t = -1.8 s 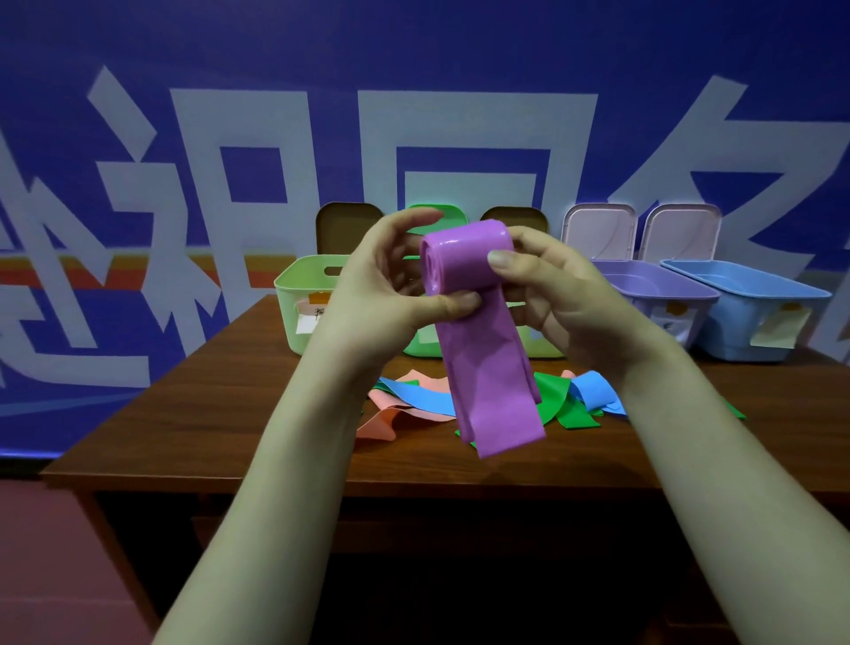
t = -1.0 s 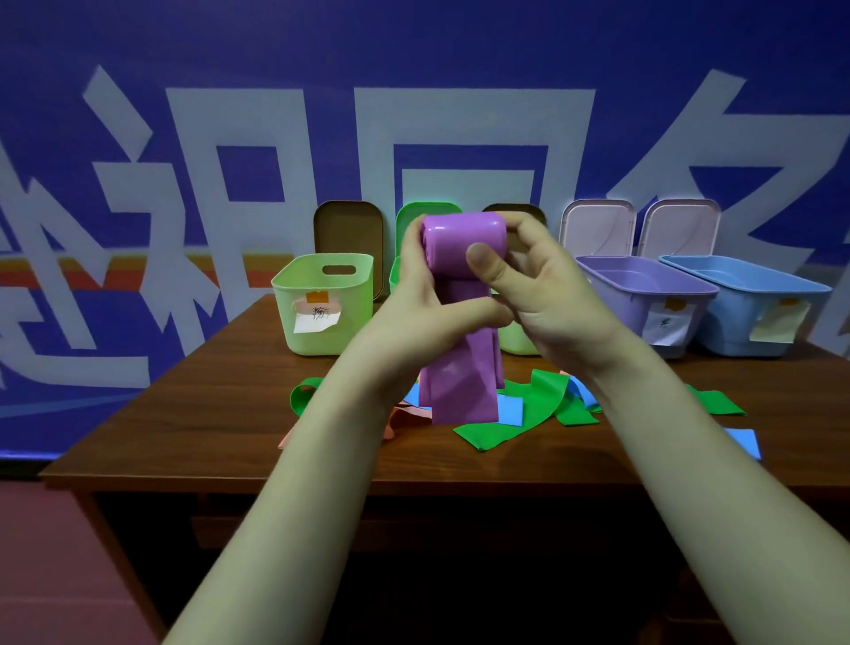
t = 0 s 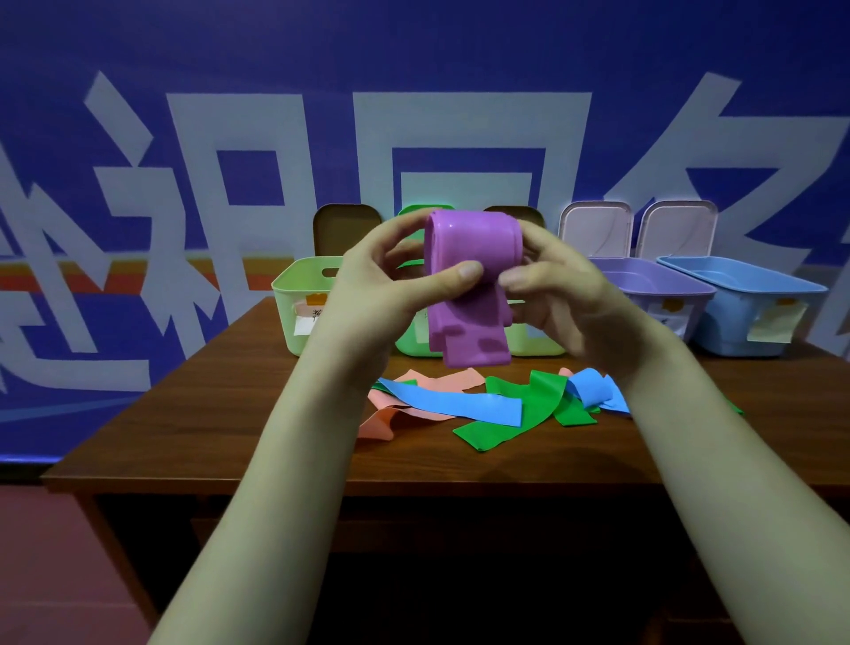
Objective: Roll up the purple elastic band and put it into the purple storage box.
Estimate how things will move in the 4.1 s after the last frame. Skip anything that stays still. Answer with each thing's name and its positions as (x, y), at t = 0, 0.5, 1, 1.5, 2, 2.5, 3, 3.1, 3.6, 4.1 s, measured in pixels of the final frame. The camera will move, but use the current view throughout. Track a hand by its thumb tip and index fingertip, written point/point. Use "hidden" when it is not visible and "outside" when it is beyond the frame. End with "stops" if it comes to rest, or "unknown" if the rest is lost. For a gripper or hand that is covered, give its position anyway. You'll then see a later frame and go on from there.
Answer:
purple elastic band: (473, 273) (475, 258) (479, 245) (472, 248) (504, 323) (570, 329) (599, 241) (602, 203) (606, 40) (641, 103)
left hand: (476, 267)/(446, 210) (465, 306)/(468, 201) (470, 253)/(460, 230) (462, 290)/(439, 209) (494, 382)/(480, 264) (566, 372)/(546, 297) (599, 262)/(582, 228) (600, 223)/(584, 194) (601, 60)/(586, 44) (648, 104)/(622, 104)
right hand: (494, 275)/(462, 231) (494, 278)/(481, 221) (484, 294)/(490, 210) (483, 304)/(462, 218) (532, 371)/(510, 295) (585, 350)/(571, 312) (613, 252)/(600, 235) (616, 212)/(601, 199) (624, 27)/(603, 39) (654, 114)/(639, 106)

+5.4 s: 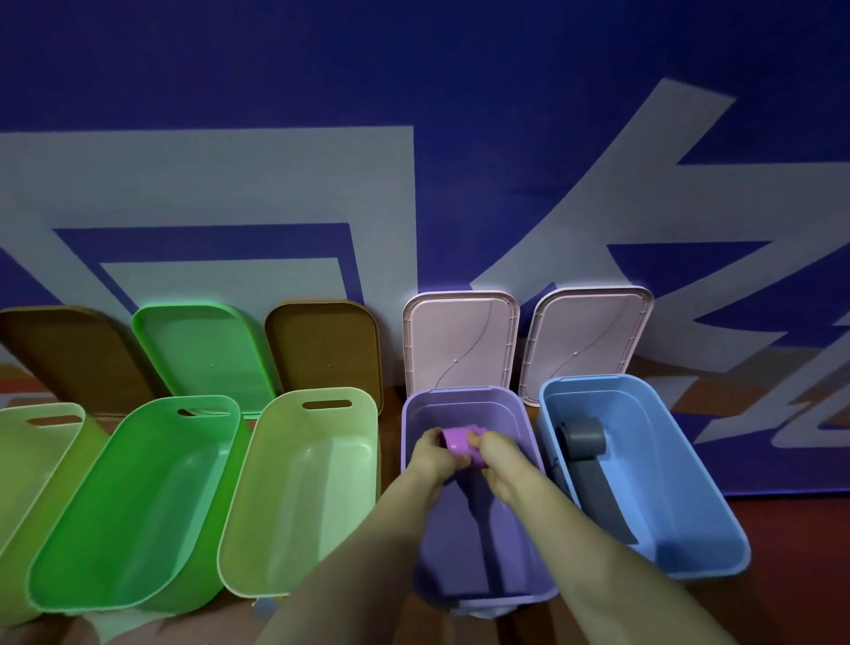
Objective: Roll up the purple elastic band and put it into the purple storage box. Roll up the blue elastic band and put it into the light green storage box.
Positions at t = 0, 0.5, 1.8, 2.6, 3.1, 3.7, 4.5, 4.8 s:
left hand: (466, 466)/(451, 438) (473, 455)/(451, 439) (445, 443)/(447, 440) (432, 423)/(441, 440) (427, 411)/(439, 416) (135, 524)/(154, 520) outside outside
right hand: (467, 438)/(464, 437) (462, 437)/(459, 444) (464, 440)/(460, 445) (486, 416)/(473, 428) (484, 393)/(472, 400) (165, 494)/(171, 490) outside outside

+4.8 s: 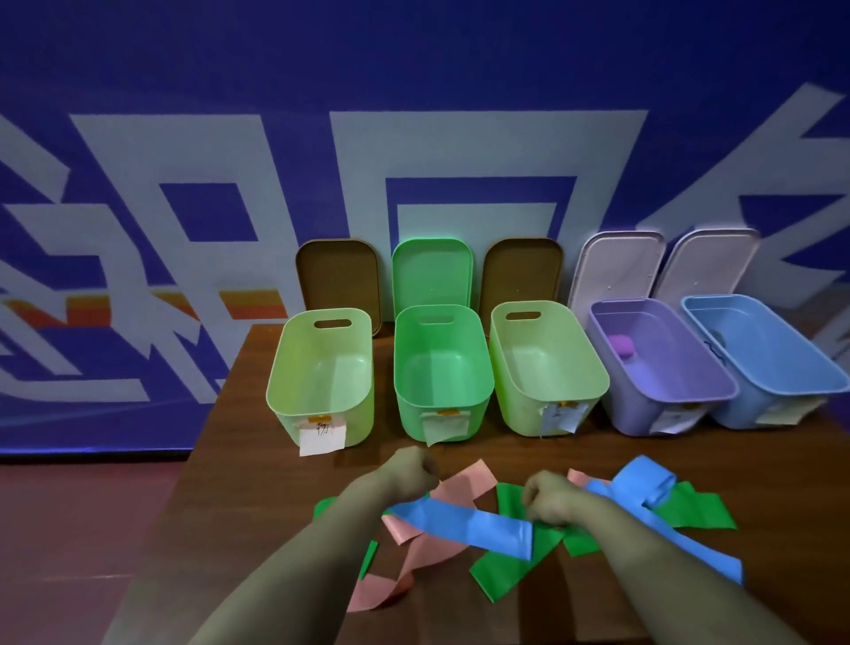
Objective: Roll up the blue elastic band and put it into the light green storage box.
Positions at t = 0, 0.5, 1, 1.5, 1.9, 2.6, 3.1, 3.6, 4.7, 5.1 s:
blue elastic band: (452, 523) (464, 531) (439, 476) (501, 416) (504, 373) (520, 355) (526, 352) (528, 333) (567, 324) (570, 317)
blue elastic band: (664, 535) (664, 535) (664, 535) (664, 535) (658, 527) (691, 484) (653, 338) (657, 318) (670, 294) (667, 286)
left hand: (428, 481)/(434, 486) (475, 499)/(479, 501) (524, 440)/(530, 372) (531, 324)/(561, 327) (549, 320)/(568, 318) (558, 285)/(573, 291) (578, 247)/(605, 261) (591, 226)/(597, 233) (604, 184)/(651, 208) (617, 185)/(641, 212)
right hand: (533, 518)/(530, 512) (531, 535)/(532, 527) (513, 386)/(518, 376) (589, 369)/(586, 372) (618, 512)/(627, 503) (632, 413)/(626, 412) (650, 289)/(649, 290) (627, 245)/(621, 237) (636, 211)/(650, 206) (639, 209)/(655, 204)

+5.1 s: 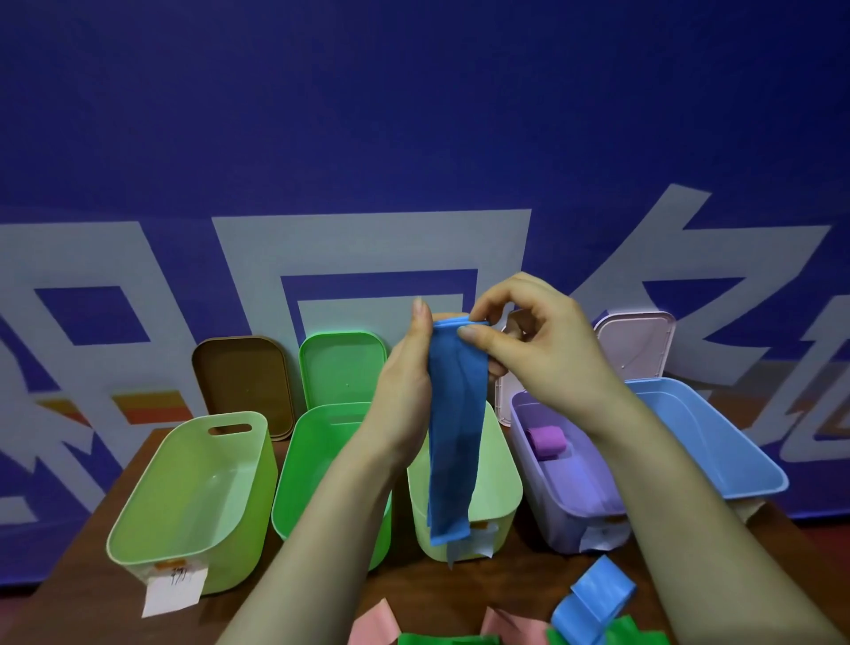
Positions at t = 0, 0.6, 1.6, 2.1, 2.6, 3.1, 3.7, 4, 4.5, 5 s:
blue elastic band: (453, 428) (458, 442) hidden hidden (464, 459) (447, 445) (436, 428) (460, 426) stops
blue elastic band: (456, 434) (469, 453) hidden hidden (482, 479) (469, 478) (452, 457) (473, 454) (483, 448) (482, 453)
blue elastic band: (592, 600) (592, 600) (592, 600) (586, 613) (580, 626) (535, 527) (477, 461) (467, 450) (473, 432) (469, 433)
left hand: (427, 304)/(481, 324) (431, 300)/(507, 335) unknown

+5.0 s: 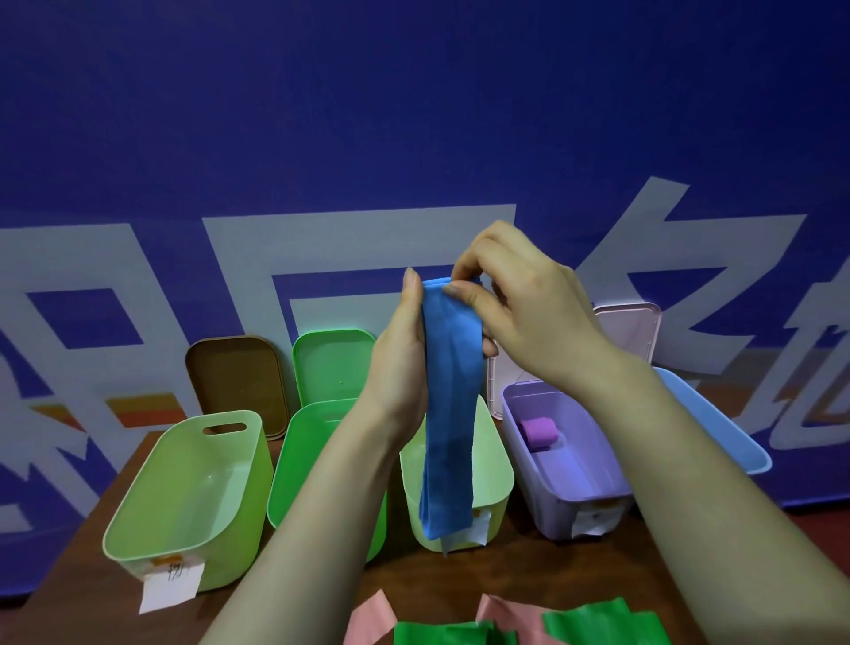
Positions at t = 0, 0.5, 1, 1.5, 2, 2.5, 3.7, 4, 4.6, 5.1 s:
blue elastic band: (449, 406) (440, 417) (438, 383) (431, 401) (379, 432) (313, 476) (166, 472) (220, 435) (241, 440) (229, 449)
blue elastic band: (450, 407) (441, 419) (439, 384) (432, 403) (379, 432) (313, 476) (166, 472) (220, 435) (241, 440) (229, 449)
blue elastic band: (452, 410) (442, 420) (439, 386) (434, 402) (383, 431) (322, 472) (195, 466) (243, 432) (258, 438) (247, 447)
left hand: (414, 273)/(499, 300) (409, 270)/(490, 314) (381, 284)/(453, 303) (407, 307)/(427, 305) (376, 355)/(369, 323) (305, 389)/(301, 363) (141, 311)/(137, 255) (119, 254)/(178, 292) (223, 314)/(236, 288) (225, 318)/(241, 300)
right hand: (451, 275)/(464, 277) (446, 288)/(438, 289) (442, 274)/(439, 284) (429, 264)/(425, 278) (361, 279)/(360, 292) (291, 320)/(278, 328) (191, 306)/(152, 266) (243, 311)/(198, 289) (242, 307)/(236, 280) (245, 318)/(234, 310)

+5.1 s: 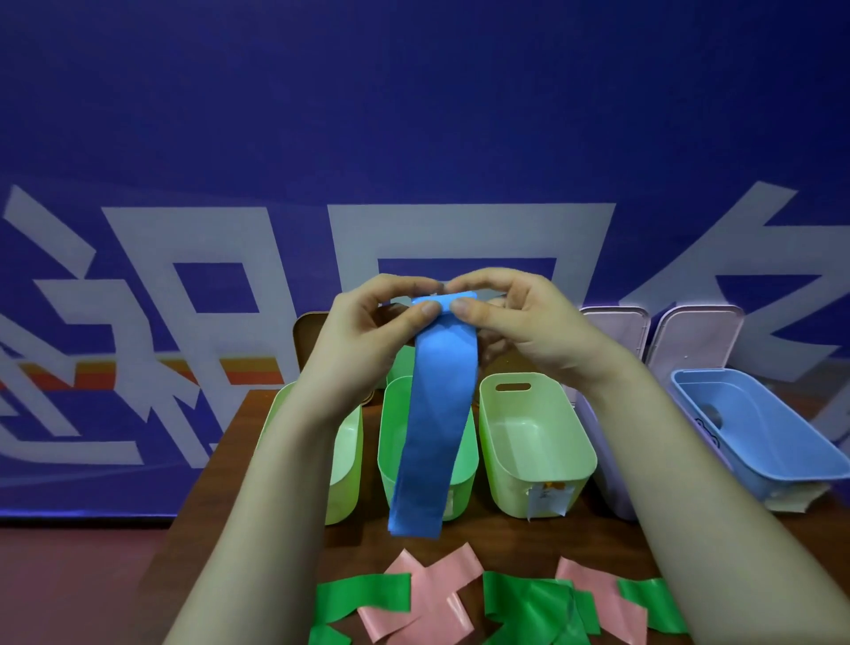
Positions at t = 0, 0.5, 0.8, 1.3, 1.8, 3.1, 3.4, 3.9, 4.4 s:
blue elastic band: (436, 406) (464, 404) (459, 413) (460, 383) (481, 383) (488, 366) (485, 356) (476, 338) (477, 345)
blue elastic band: (436, 406) (464, 404) (459, 413) (460, 383) (481, 383) (488, 366) (485, 356) (476, 338) (477, 345)
blue elastic band: (436, 406) (464, 404) (459, 413) (460, 383) (481, 383) (488, 366) (485, 356) (476, 338) (477, 345)
left hand: (434, 303)/(440, 289) (444, 285)/(458, 302) (452, 300)/(461, 307) (459, 312)/(462, 286) (474, 318)/(465, 267) (489, 306)/(476, 271) (479, 282)/(468, 270) (475, 280)/(466, 271) (483, 304)/(474, 264)
right hand: (453, 304)/(439, 297) (469, 310)/(465, 292) (471, 323)/(467, 303) (467, 322)/(452, 298) (483, 295)/(466, 276) (497, 282)/(469, 273) (503, 291)/(484, 262) (484, 313)/(491, 262) (499, 269)/(473, 270)

